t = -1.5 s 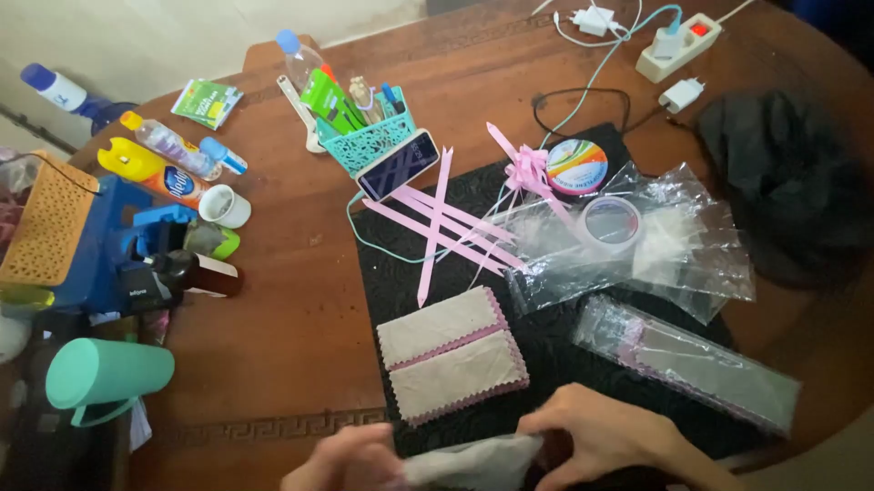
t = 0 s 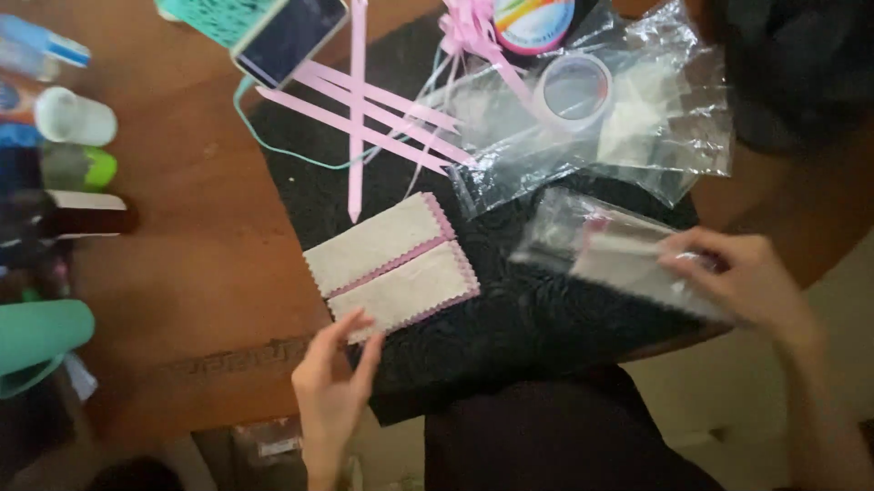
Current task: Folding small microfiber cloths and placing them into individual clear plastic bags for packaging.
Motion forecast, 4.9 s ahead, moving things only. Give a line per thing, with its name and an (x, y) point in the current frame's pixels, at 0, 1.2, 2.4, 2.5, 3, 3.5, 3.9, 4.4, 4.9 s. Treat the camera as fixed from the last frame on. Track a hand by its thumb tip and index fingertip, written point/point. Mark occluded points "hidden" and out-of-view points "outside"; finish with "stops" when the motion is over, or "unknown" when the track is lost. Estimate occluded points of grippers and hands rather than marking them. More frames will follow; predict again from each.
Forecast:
grey cloth packed in a clear bag: (631, 262) (628, 235) stops
clear plastic bag: hidden (518, 155) (499, 119) (495, 129) (517, 360) (475, 339) (499, 341) (495, 367) (487, 360)
left hand: (378, 340)/(363, 310) (404, 309)/(394, 285) (513, 194)/(446, 115) (527, 172)/(500, 91) (450, 390)/(458, 384) (413, 373)/(416, 367) (437, 380)/(431, 381) (435, 395)/(451, 388) (434, 384)/(429, 369)
right hand: (671, 266)/(660, 254) (542, 202)/(531, 164) (557, 133)/(558, 130) (562, 116)/(556, 107) (566, 326)/(545, 308) (548, 310)/(542, 288) (467, 381)/(444, 355) (482, 375)/(464, 375) (545, 351)/(525, 324)

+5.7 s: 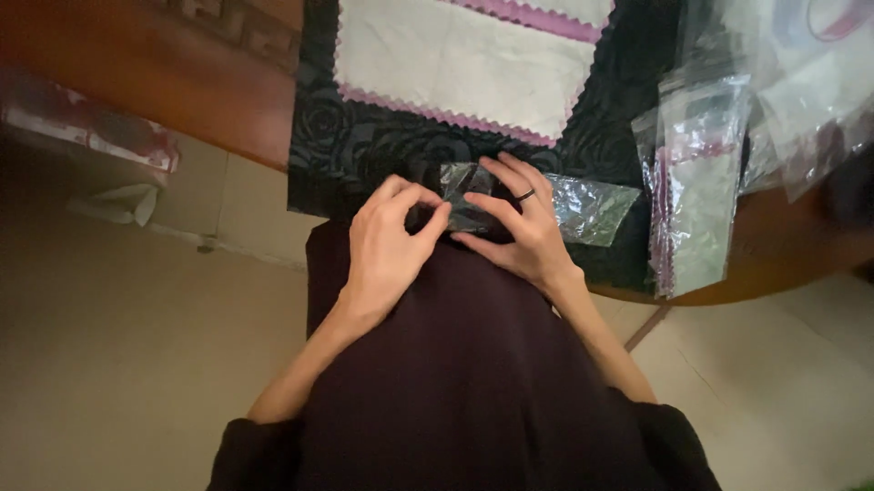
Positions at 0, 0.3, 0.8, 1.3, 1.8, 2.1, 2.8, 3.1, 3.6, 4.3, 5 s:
folded grey and pink cloth: (546, 8) (546, 8) (546, 8) (546, 8) (428, 161) (382, 222) (397, 237) (404, 233) (405, 218) (415, 230) (369, 216)
clear plastic bag: (539, 205) (538, 200) (531, 201) (528, 199) (531, 202) (531, 202) (533, 202) (533, 202) (539, 205) (539, 213) (502, 276)
left hand: (446, 209)/(441, 209) (453, 211)/(447, 204) (469, 148)/(457, 129) unknown
right hand: (453, 226)/(463, 193) (454, 224)/(464, 192) (457, 223)/(468, 198) (459, 221)/(469, 197) (460, 222)/(472, 199) (456, 222)/(471, 197) (455, 220)/(466, 194) (455, 223)/(466, 197) (449, 199)/(453, 205) (460, 234)/(458, 192) (461, 324)/(472, 284)

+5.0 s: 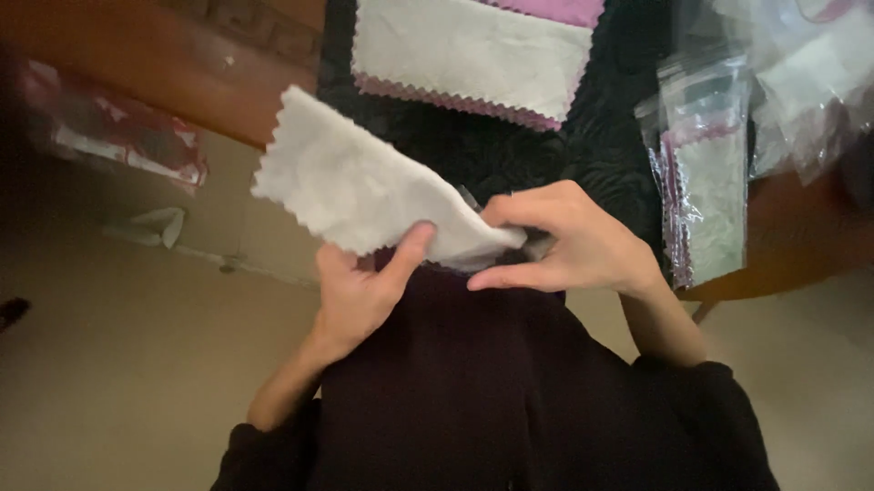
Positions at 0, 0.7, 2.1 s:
folded grey and pink cloth: (382, 188) (424, 286) (547, 272)
clear plastic bag: (512, 239) (513, 256) (554, 262)
left hand: (424, 233)/(411, 214) (431, 304)/(422, 269) (539, 327)/(534, 330)
right hand: (473, 289)/(482, 249) (492, 267)/(476, 250) (516, 246)/(512, 229)

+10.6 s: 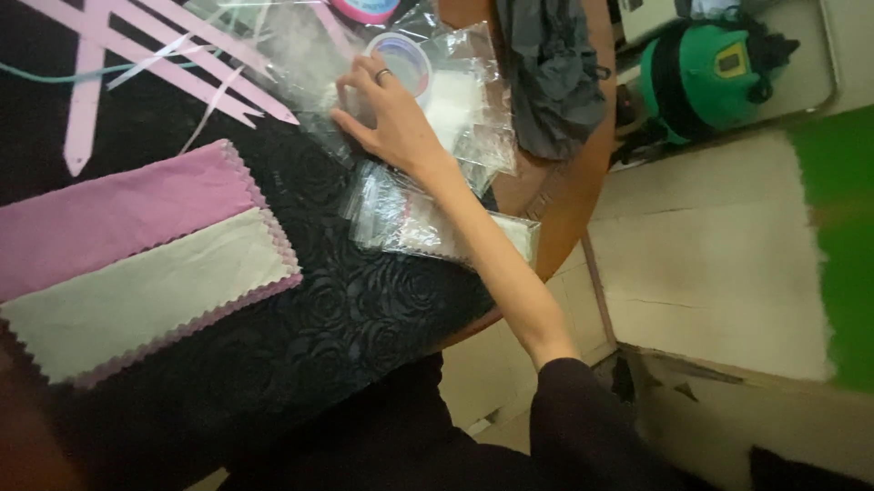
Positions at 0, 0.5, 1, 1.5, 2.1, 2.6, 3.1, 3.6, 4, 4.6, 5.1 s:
clear plastic bag: hidden hidden (281, 64) (336, 100) (322, 156) (371, 380) (372, 377) (281, 305) (257, 271) stops
clear plastic bag: hidden hidden hidden hidden (333, 152) (375, 371) (396, 357) (519, 153) (463, 127) (450, 115) (434, 100)
roll of white tape: (399, 68) (399, 68) (399, 68) (399, 68) (399, 68) (399, 68) (399, 68) (399, 68) (389, 79) (325, 31) (283, 53)
clear packet with white contents: (457, 109) (457, 109) (457, 109) (457, 109) (457, 109) (457, 109) (457, 109) (457, 109) (457, 109) (457, 109) (431, 167)
right hand: (333, 115)/(338, 90) (331, 117)/(334, 90) (340, 98)/(347, 98) (388, 109)/(362, 84) (387, 103)/(373, 82) (390, 420)/(329, 346) (398, 364)/(381, 362) (548, 114)/(537, 129) (479, 80)/(489, 120) unknown

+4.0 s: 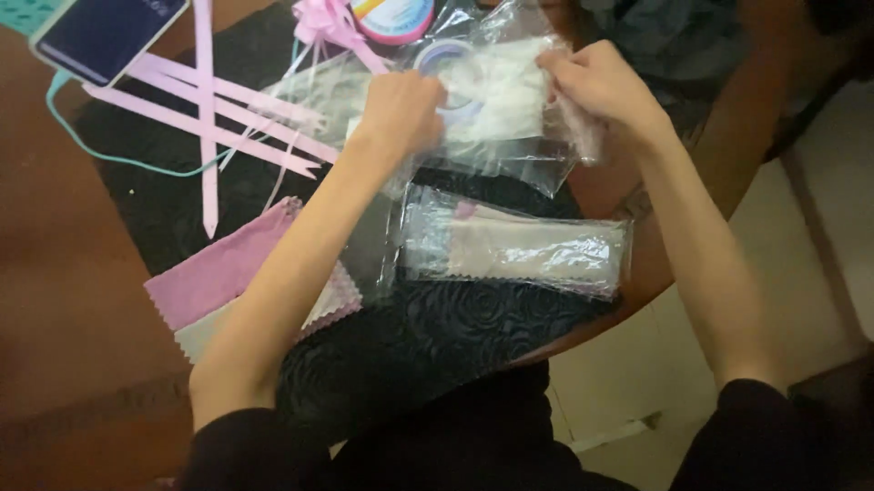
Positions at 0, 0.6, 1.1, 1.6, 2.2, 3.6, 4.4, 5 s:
clear plastic bag: (362, 239) (362, 239) (362, 239) (362, 239) (362, 239) (362, 239) (346, 226) (327, 211)
clear plastic bag: (553, 102) (519, 101) (479, 99) (479, 99) (479, 99) hidden hidden hidden
roll of white tape: (449, 79) (347, 72) (319, 104) (235, 99) (214, 122) (366, 84) (413, 74) (413, 74)
clear packet with white contents: (505, 93) (505, 93) (490, 170) (422, 140) (424, 204) (449, 114) hidden hidden
left hand: (423, 111)/(427, 103) (344, 115)/(341, 108) (348, 139)/(333, 140) (277, 130)/(256, 137) (258, 153)/(233, 158) (389, 136)/(387, 122) (360, 90)/(358, 94) (201, 145)/(196, 169)

